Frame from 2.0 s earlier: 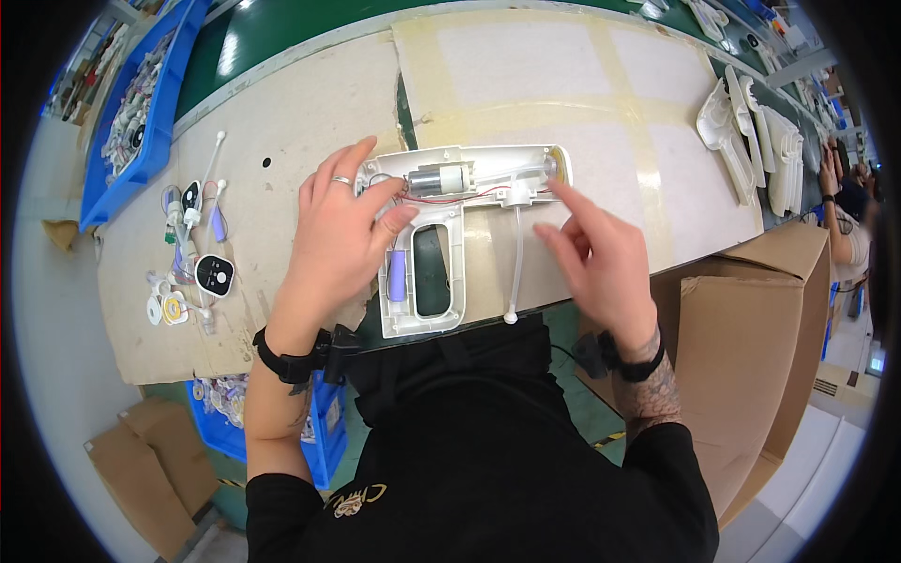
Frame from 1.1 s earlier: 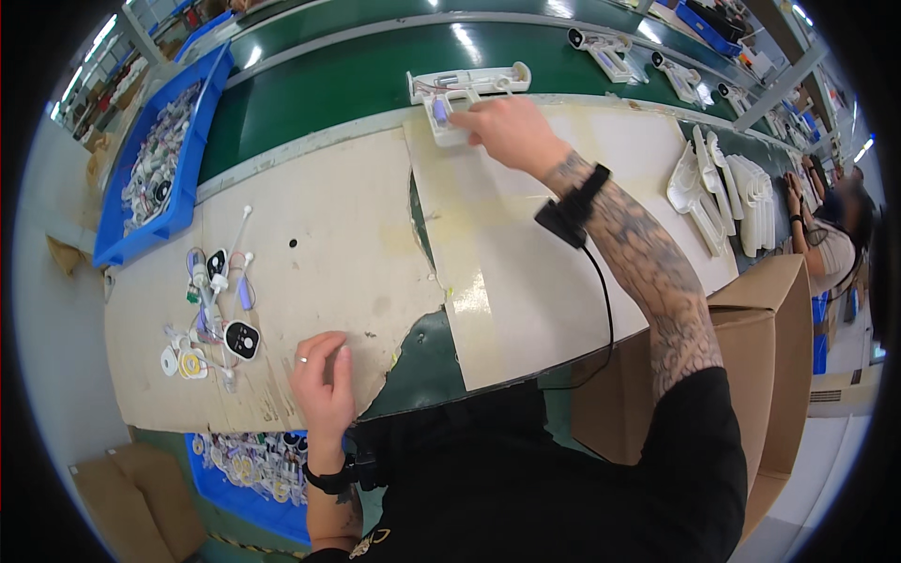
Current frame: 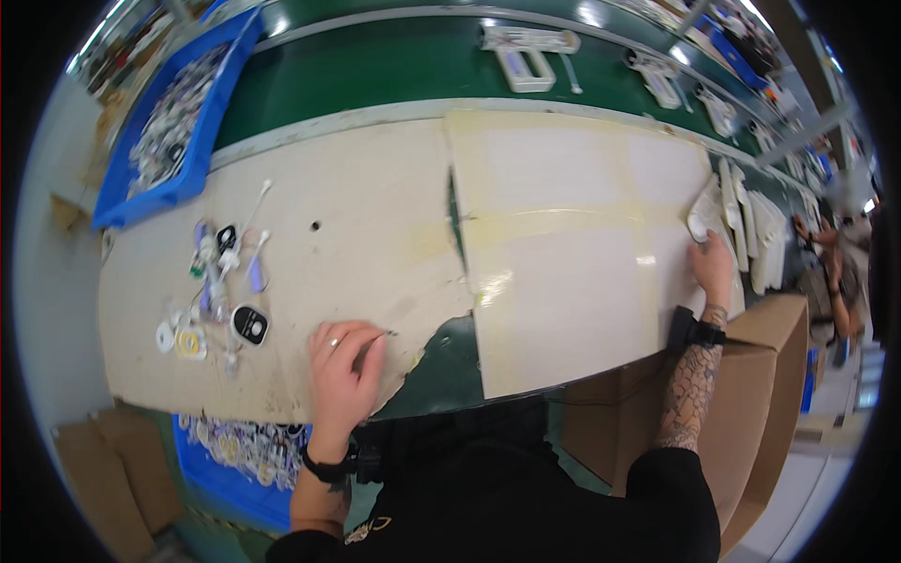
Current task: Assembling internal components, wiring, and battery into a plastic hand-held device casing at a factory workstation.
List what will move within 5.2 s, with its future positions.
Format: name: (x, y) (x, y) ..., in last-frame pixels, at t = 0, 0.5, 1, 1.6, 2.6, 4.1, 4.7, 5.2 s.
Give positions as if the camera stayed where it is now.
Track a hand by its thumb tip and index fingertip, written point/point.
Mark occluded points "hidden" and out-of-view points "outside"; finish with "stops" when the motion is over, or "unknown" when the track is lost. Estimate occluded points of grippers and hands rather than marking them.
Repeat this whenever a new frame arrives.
white plastic casing half: (707, 218) (552, 227) (498, 277) (479, 312) (480, 319) stops
wired pump, battery and control panel assembly: (222, 307) (222, 307) (215, 322) (164, 268) (575, 63) (444, 218) (445, 234) (444, 232)
left hand: (380, 341)/(377, 336) (360, 349)/(350, 334) (261, 311)/(229, 298) (79, 244)/(91, 214) outside (400, 283)/(380, 240) (425, 317)/(400, 275) (417, 305)/(406, 275)
right hand: (695, 246)/(709, 232) (568, 262)/(558, 217) (522, 333)/(508, 291) (511, 343)/(501, 312) (537, 54)/(509, 35) (466, 327)/(467, 295) (465, 359)/(466, 330) (465, 356)/(467, 330)

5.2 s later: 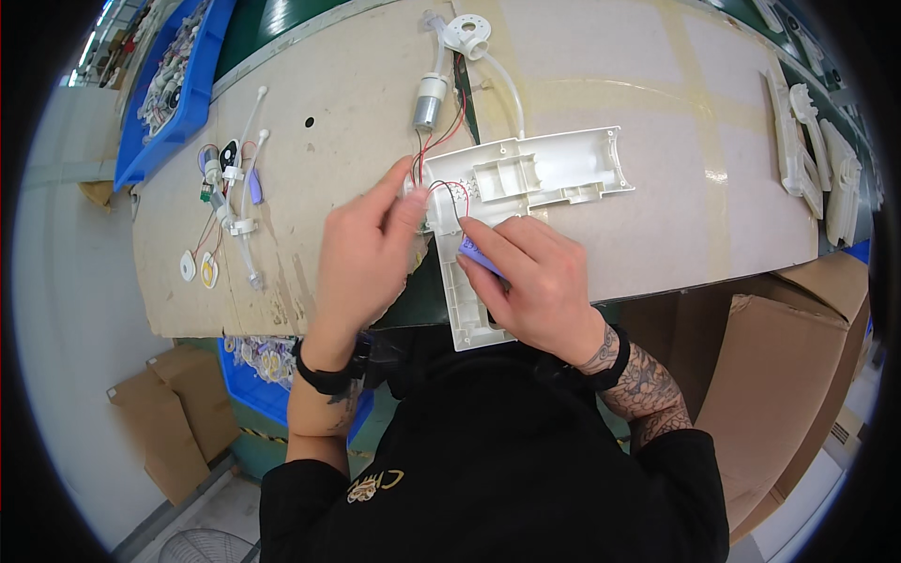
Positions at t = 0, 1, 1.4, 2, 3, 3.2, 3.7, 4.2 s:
left hand: (411, 196)/(402, 163) (401, 181)/(402, 160) (468, 286)/(455, 266) (470, 282)/(470, 242) (428, 109)/(403, 82) (441, 113)/(419, 95) (427, 108)/(410, 86) (492, 233)/(497, 186)
right hand: (470, 258)/(468, 224) (475, 331)/(454, 300) (491, 223)/(476, 221) (486, 230)/(490, 226) (477, 108)/(471, 109) (482, 102)/(479, 98) (522, 163)/(511, 152) (564, 184)/(558, 178)

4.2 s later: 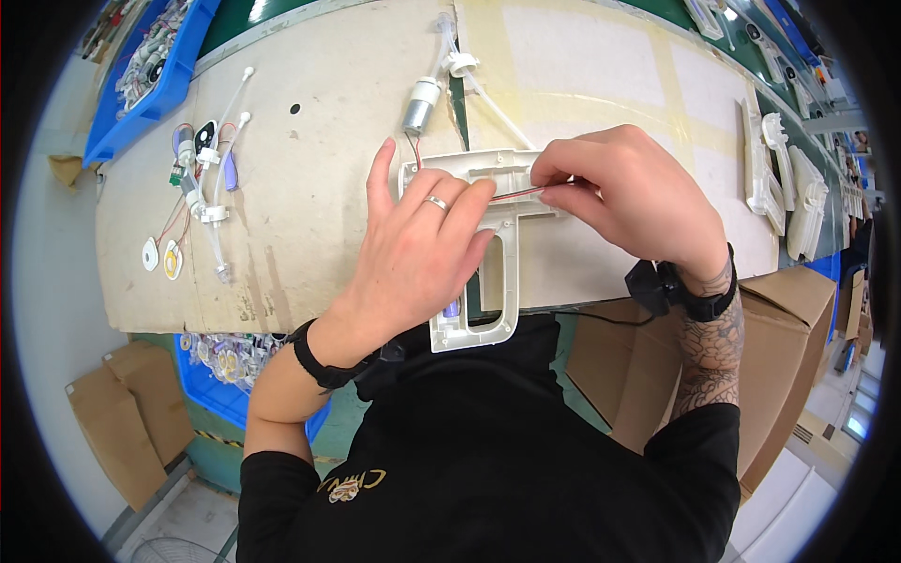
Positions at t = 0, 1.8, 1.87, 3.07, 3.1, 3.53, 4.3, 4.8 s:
wired pump, battery and control panel assembly: (421, 107) (422, 107) (420, 101) (496, 180) (498, 180) (481, 168) (521, 183) (517, 186)
left hand: (478, 233)/(491, 187) (409, 85)/(394, 66) (422, 103)/(403, 85) (477, 192)/(496, 163) (475, 193)/(495, 165) (450, 179)/(470, 153) (555, 164)/(556, 144) (561, 180)/(578, 153)
right hand: (556, 191)/(551, 185) (461, 64)/(455, 46) (472, 59)/(465, 42) (569, 219)/(562, 200) (564, 221)/(556, 202) (543, 217)/(542, 196) (591, 209)/(597, 169) (601, 171)/(600, 157)

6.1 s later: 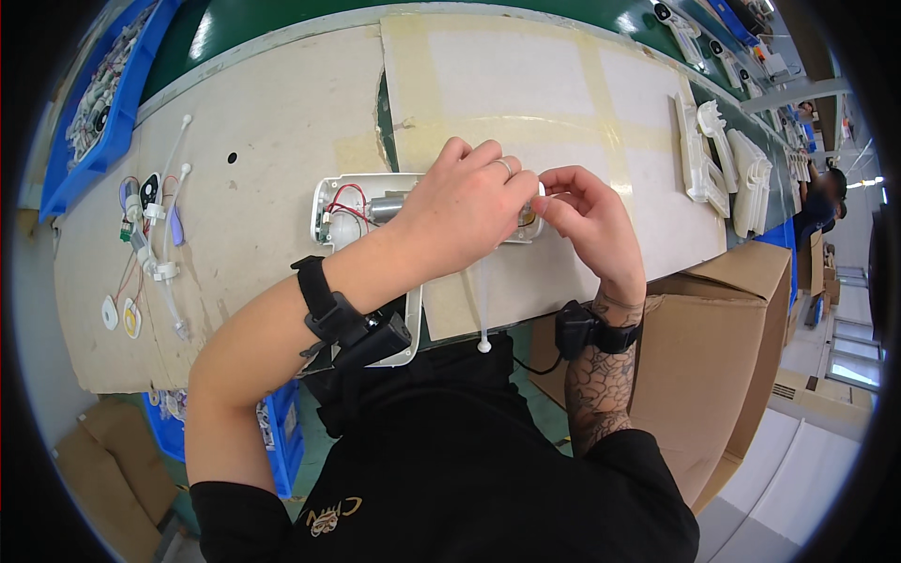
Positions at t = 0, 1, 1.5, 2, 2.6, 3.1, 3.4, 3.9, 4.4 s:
white plastic casing half: (401, 232) (401, 232) (401, 232) (401, 232) (405, 234) (450, 156) (512, 91) (337, 14) outside
wired pump, battery and control panel assembly: (394, 210) (389, 206) (435, 213) (412, 208) (403, 206) (445, 121) (512, 59) outside outside
left hand: (512, 209)/(515, 195) (506, 212)/(506, 212) (434, 255)/(467, 210) (425, 267)/(411, 194) (394, 244)/(353, 201) (307, 269)/(286, 233) (317, 278)/(308, 260) (324, 271)/(316, 257) (321, 271)/(316, 263)
right hand: (534, 198)/(538, 187) (532, 211)/(532, 189) (498, 279)/(506, 231) (513, 275)/(523, 234) (400, 374)/(395, 345) (486, 274)/(484, 257) (527, 188)/(530, 167) (376, 64)/(369, 49) outside

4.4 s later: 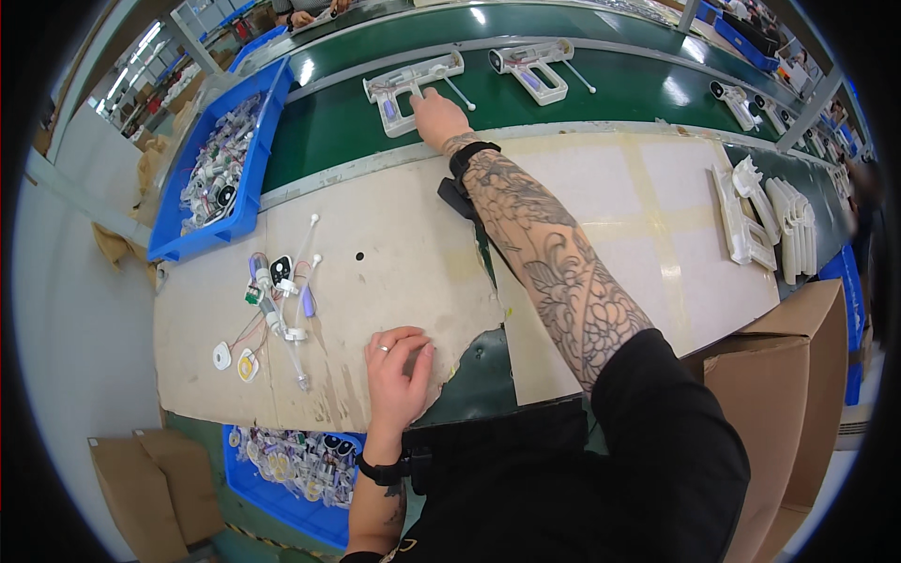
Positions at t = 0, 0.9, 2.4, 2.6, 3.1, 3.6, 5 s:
white plastic casing half: (405, 89) (458, 82) stops
wired pump, battery and control panel assembly: (403, 77) (445, 70) (445, 70) (445, 70) (445, 70) (445, 70) hidden
white plastic casing half: (742, 222) (672, 216) (500, 309) (501, 309) (501, 307) (487, 308) (487, 308)
wired pump, battery and control panel assembly: (262, 279) (262, 279) (263, 285) (248, 280) (224, 182) (441, 161) (463, 175)
left hand: (429, 350)/(426, 344) (435, 350)/(432, 341) (253, 289)/(233, 285) (219, 262)/(210, 253) (171, 121)/(171, 95) (391, 52)/(422, 66) (435, 89)/(458, 96)
right hand: (422, 114)/(421, 110) (656, 242)/(662, 213) (526, 335)/(523, 311) (526, 334)/(524, 311) (526, 334)/(523, 311) (464, 151)/(448, 158) (450, 199)/(486, 161)

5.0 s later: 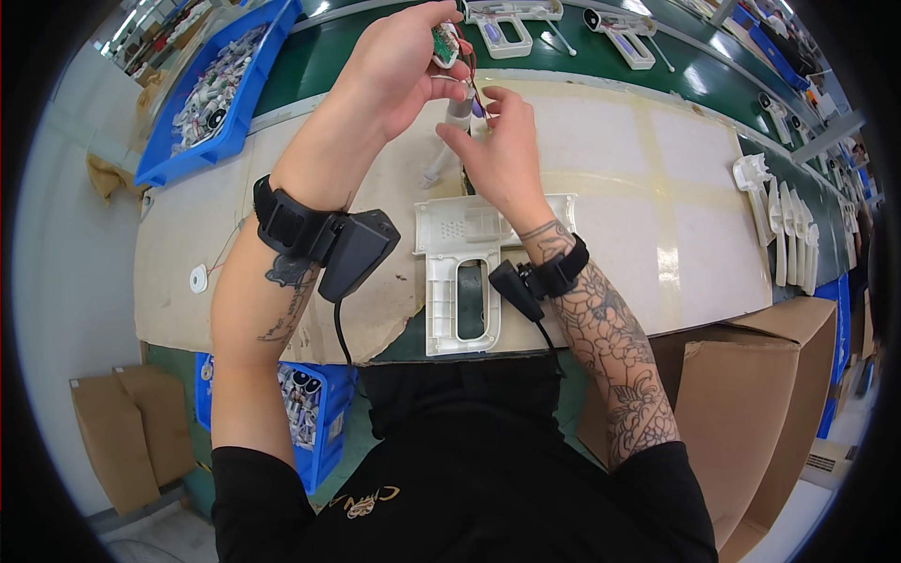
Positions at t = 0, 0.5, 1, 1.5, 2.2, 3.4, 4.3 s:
wired pump, battery and control panel assembly: (460, 101) (459, 108) (459, 113) (454, 104) (432, 175) (449, 169) (447, 170)
left hand: (440, 9)/(465, 22) (440, 14)/(464, 29) (448, 17)/(475, 30) (447, 25)/(457, 33) (396, 201)/(411, 200) (417, 201)/(422, 190) (400, 184)/(407, 180)
right hand: (444, 125)/(488, 94) (505, 107)/(526, 103) (491, 89)/(501, 88) (556, 46)/(559, 45) (448, 306)/(449, 270) (442, 307)/(447, 271) (440, 306)/(442, 262)

